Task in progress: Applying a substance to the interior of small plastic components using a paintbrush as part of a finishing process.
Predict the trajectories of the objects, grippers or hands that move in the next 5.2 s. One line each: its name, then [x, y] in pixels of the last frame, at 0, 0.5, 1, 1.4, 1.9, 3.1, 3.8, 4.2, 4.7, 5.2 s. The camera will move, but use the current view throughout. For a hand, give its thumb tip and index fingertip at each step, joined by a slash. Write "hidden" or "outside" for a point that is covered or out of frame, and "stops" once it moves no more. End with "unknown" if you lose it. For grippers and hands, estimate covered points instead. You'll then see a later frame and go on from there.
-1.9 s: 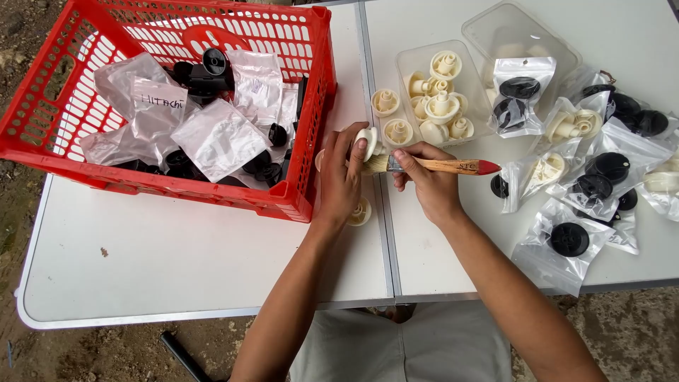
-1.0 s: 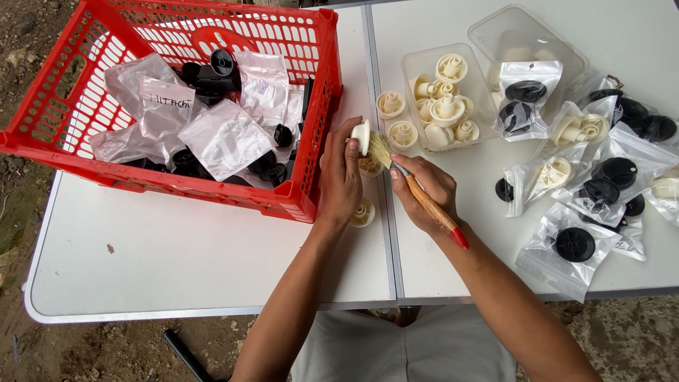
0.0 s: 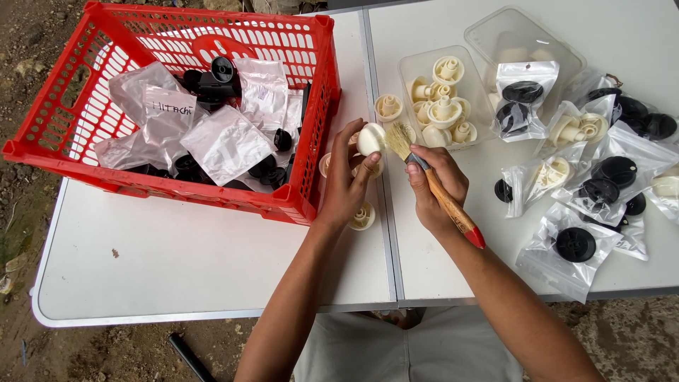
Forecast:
wooden paintbrush with red tip: [435, 186] [434, 191] [440, 184] [446, 186] [428, 191] [431, 193] [421, 186] [438, 176] [484, 146] [494, 130]
cream plastic spindle cap: [370, 140] [366, 143] [370, 145] [373, 147] [373, 144] [373, 152] [375, 152] [377, 150] [442, 122] [462, 126]
left hand: [374, 155]/[357, 122] [379, 156]/[357, 121] [373, 159]/[368, 129] [368, 159]/[372, 128] [370, 160]/[366, 126] [373, 168]/[368, 131] [372, 175]/[374, 133] [379, 165]/[372, 132] [383, 174]/[382, 140] [372, 171]/[380, 156]
right hand: [416, 161]/[413, 149] [406, 165]/[398, 161] [417, 157]/[404, 154] [427, 162]/[410, 157] [411, 167]/[400, 153] [411, 165]/[400, 156] [389, 167]/[382, 160] [421, 153]/[423, 127] [448, 126]/[481, 103] [469, 135]/[471, 97]

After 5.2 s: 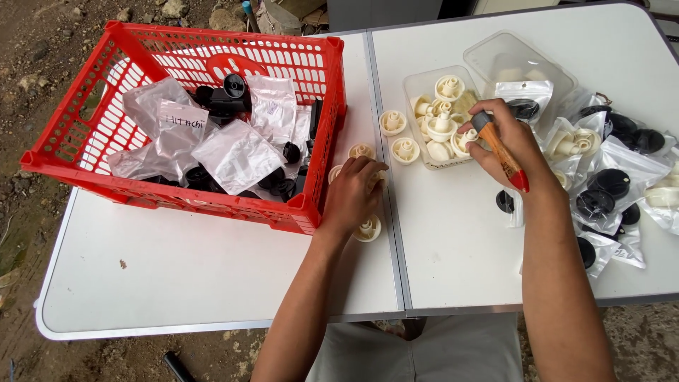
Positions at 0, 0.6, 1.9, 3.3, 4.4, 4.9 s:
wooden paintbrush with red tip: [495, 145] [432, 203] [431, 191] [440, 195] [436, 201] [434, 202]
cream plastic spindle cap: [377, 176] [369, 160] [374, 189] [380, 191] stops
cream plastic spindle cap: [366, 227] [366, 227] [403, 168] [382, 158] stops
left hand: [379, 184]/[387, 169] [373, 162]/[370, 155] [375, 160]/[375, 157] [360, 148]/[383, 142] [361, 150]/[383, 149] [363, 156]/[380, 144]
right hand: [472, 150]/[473, 114] [407, 185]/[407, 175] [392, 181]/[422, 174] [422, 179]/[423, 166] [417, 181]/[415, 173] [414, 181]/[408, 171]

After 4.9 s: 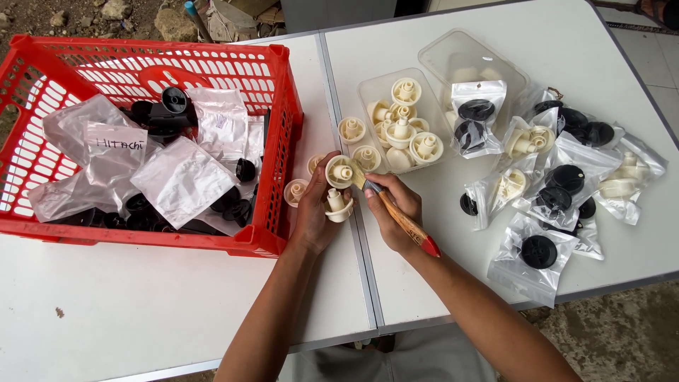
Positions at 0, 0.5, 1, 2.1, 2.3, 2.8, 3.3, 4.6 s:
left hand: [319, 167]/[337, 153] [318, 162]/[338, 151] [327, 165]/[337, 153] [332, 186]/[337, 157] [331, 187]/[338, 158] [327, 176]/[339, 156] [330, 180]/[341, 156] [331, 193]/[334, 163]
right hand: [373, 192]/[366, 182] [371, 198]/[364, 192] [376, 193]/[369, 184] [367, 199]/[375, 187] [374, 197]/[380, 185] [381, 189]/[378, 180] [375, 186]/[374, 176] [373, 195]/[372, 188]

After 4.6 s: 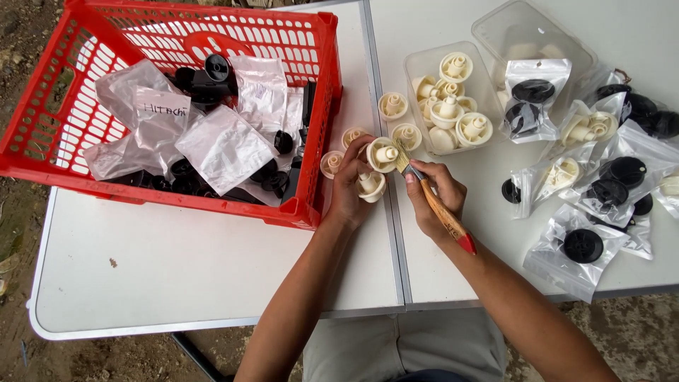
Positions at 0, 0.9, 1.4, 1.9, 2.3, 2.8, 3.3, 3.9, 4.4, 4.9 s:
wooden paintbrush with red tip: [432, 199] [438, 206] [445, 201] [436, 209] [433, 209] [439, 188] [436, 205] [426, 203] [437, 199] [442, 197]
left hand: [369, 169]/[374, 139] [367, 170]/[372, 141] [368, 171]/[370, 142] [368, 170]/[372, 140] [366, 165]/[372, 135] [368, 163]/[382, 132] [365, 156]/[375, 126] [372, 160]/[378, 129] [362, 145]/[382, 129] [361, 141]/[382, 137]
right hand: [413, 174]/[412, 168] [418, 181]/[408, 180] [434, 177]/[420, 174] [421, 186]/[413, 176] [417, 181]/[409, 177] [425, 166]/[419, 160] [418, 177]/[411, 173] [407, 176]/[402, 171] [419, 171]/[410, 167] [424, 174]/[410, 175]

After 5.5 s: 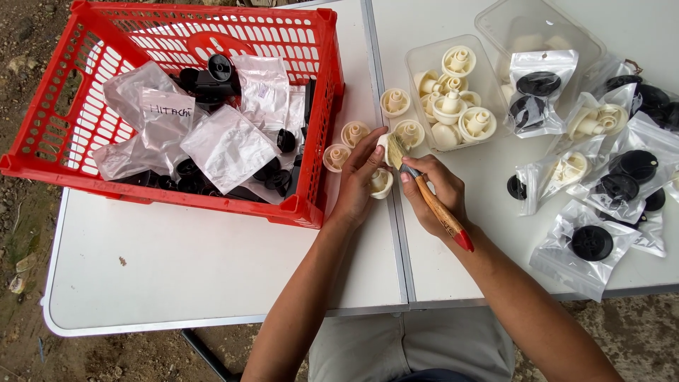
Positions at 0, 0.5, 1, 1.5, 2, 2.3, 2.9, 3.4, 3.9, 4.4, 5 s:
wooden paintbrush with red tip: [428, 196] [431, 200] [425, 204] [429, 192] [428, 200] [449, 187] [456, 181] [452, 192] [453, 184] [442, 195] [446, 193]
left hand: [380, 145]/[382, 127] [363, 135]/[386, 132] [367, 140]/[375, 123] [379, 145]/[381, 124] [374, 145]/[379, 126] [371, 144]/[380, 127] [373, 132]/[388, 143] [391, 143]/[394, 131] [378, 132]/[392, 134] [387, 144]/[388, 130] [381, 143]/[386, 129]
right hand: [406, 172]/[404, 160] [407, 174]/[404, 165] [401, 181]/[398, 176] [412, 171]/[419, 159] [405, 176]/[405, 174] [421, 171]/[418, 168] [425, 157]/[420, 152] [424, 164]/[415, 161] [428, 162]/[423, 158] [421, 170]/[413, 167] [428, 169]/[416, 171]

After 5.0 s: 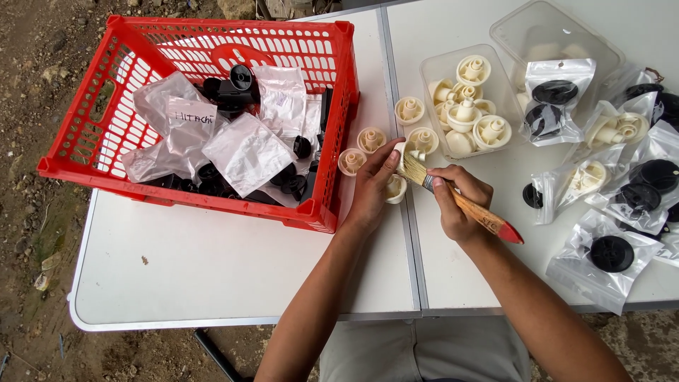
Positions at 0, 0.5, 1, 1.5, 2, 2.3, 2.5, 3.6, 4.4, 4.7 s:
wooden paintbrush with red tip: [459, 201] [475, 181] [492, 190] [476, 195] [466, 197] [468, 191] [470, 195] [476, 202] [469, 212] [467, 203]
cream plastic spindle cap: [405, 157] [405, 159] [416, 173] [410, 163] [409, 159] [408, 160] [412, 167] [404, 160] [409, 159] [408, 157]
left hand: [395, 150]/[400, 137] [392, 144]/[403, 141] [416, 156]/[422, 152] [415, 157]/[409, 146] [402, 153]/[401, 143] [395, 148]/[403, 141] [400, 148]/[410, 145] [394, 151]/[396, 160] [386, 148]/[397, 149] [398, 156]/[397, 149]
right hand: [442, 177]/[429, 178] [454, 165]/[440, 166] [468, 167]/[456, 168] [459, 169]/[448, 169] [446, 172]/[438, 177] [447, 166]/[440, 168] [454, 169]/[445, 168] [462, 175]/[448, 179] [447, 181]/[434, 184] [455, 179]/[441, 176]

